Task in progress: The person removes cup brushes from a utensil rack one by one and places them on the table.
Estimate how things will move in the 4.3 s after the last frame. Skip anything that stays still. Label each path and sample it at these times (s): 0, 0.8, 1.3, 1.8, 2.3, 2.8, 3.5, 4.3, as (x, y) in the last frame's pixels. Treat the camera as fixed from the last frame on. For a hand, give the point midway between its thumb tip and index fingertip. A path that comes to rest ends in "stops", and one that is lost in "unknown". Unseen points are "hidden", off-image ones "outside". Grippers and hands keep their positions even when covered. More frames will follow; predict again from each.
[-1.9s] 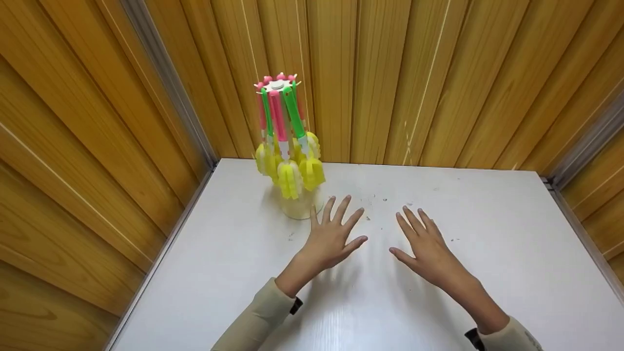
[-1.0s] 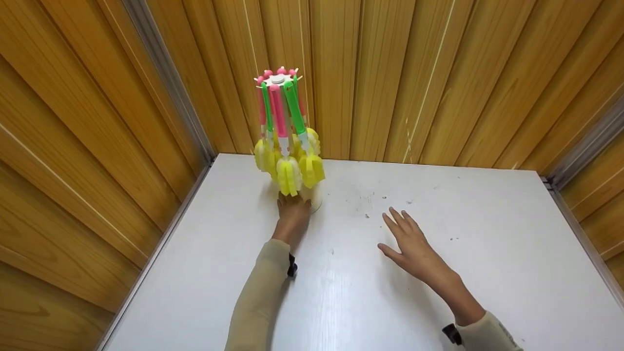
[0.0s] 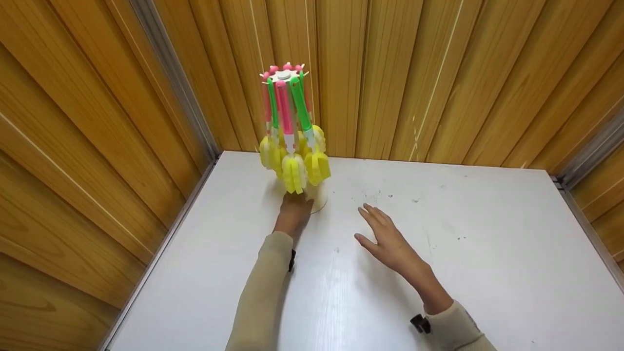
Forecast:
right hand: (363, 225) (349, 194) (350, 195) (343, 174) (322, 159) (314, 146) (314, 136) (320, 134)

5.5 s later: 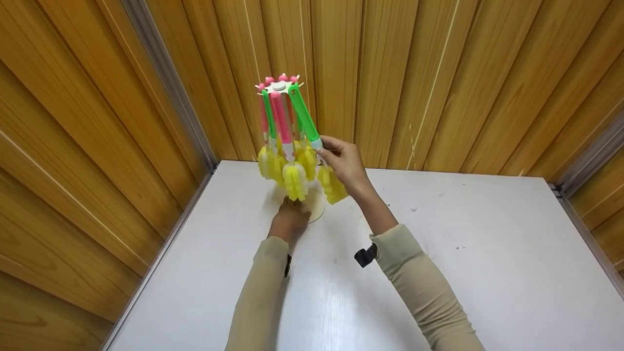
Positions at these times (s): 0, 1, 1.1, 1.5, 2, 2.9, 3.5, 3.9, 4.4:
green-handled yellow sponge cup brush: (317, 145) (334, 154) (337, 156) (349, 173) (362, 185) (375, 199) (377, 206) stops
right hand: (321, 147) (339, 157) (341, 159) (355, 175) (367, 187) (381, 199) (382, 205) stops

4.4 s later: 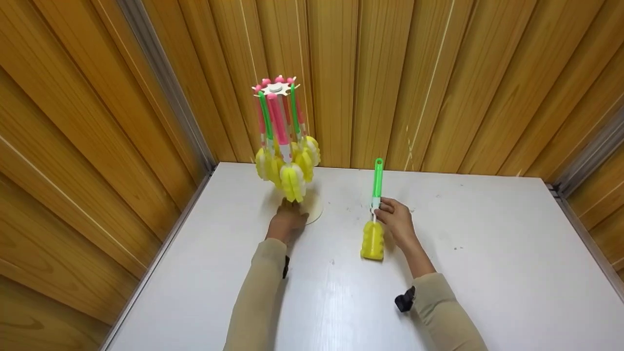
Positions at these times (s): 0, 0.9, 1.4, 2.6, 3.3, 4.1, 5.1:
right hand: (382, 207) (379, 209) (378, 210) (375, 211) (373, 215) (374, 206) (339, 183)

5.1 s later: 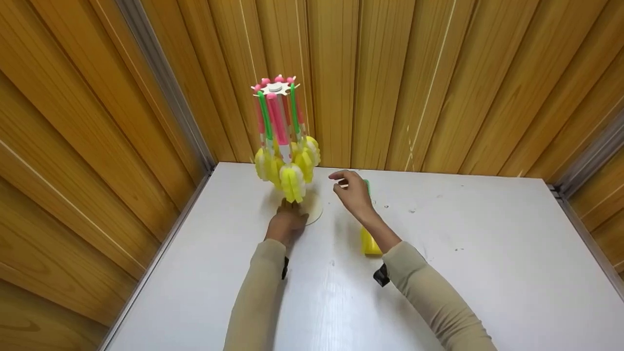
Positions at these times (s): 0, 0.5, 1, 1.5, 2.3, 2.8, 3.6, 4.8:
right hand: (339, 184) (316, 175) (308, 168) (297, 159) (288, 151) (287, 152) (291, 153) (292, 158)

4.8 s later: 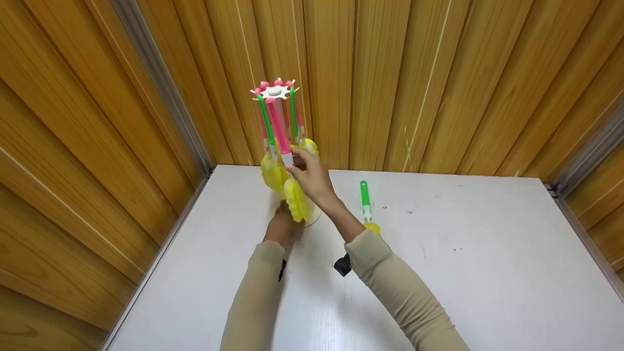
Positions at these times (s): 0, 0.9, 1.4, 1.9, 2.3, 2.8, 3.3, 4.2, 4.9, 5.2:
pink-handled yellow sponge cup brush: (288, 160) (281, 161) (288, 163) (300, 167) (310, 168) (326, 174) (351, 179) (387, 178) (396, 191) (398, 195)
right hand: (292, 161) (286, 162) (293, 164) (304, 169) (314, 169) (330, 175) (356, 179) (389, 178) (399, 190) (404, 194)

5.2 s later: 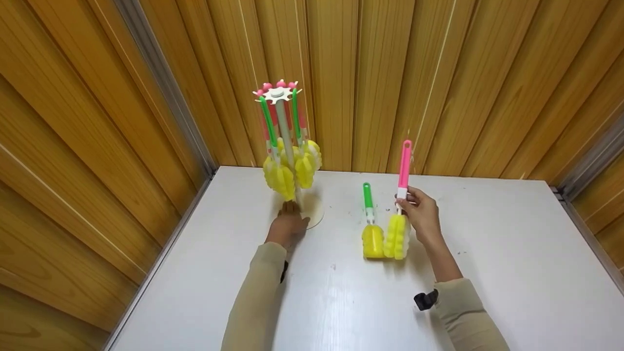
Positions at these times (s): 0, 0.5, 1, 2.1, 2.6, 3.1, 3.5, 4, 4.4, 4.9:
pink-handled yellow sponge cup brush: (402, 197) (404, 201) (399, 205) (394, 209) (393, 210) (389, 215) stops
right hand: (407, 196) (411, 199) (405, 203) (402, 207) (400, 207) (396, 212) unknown

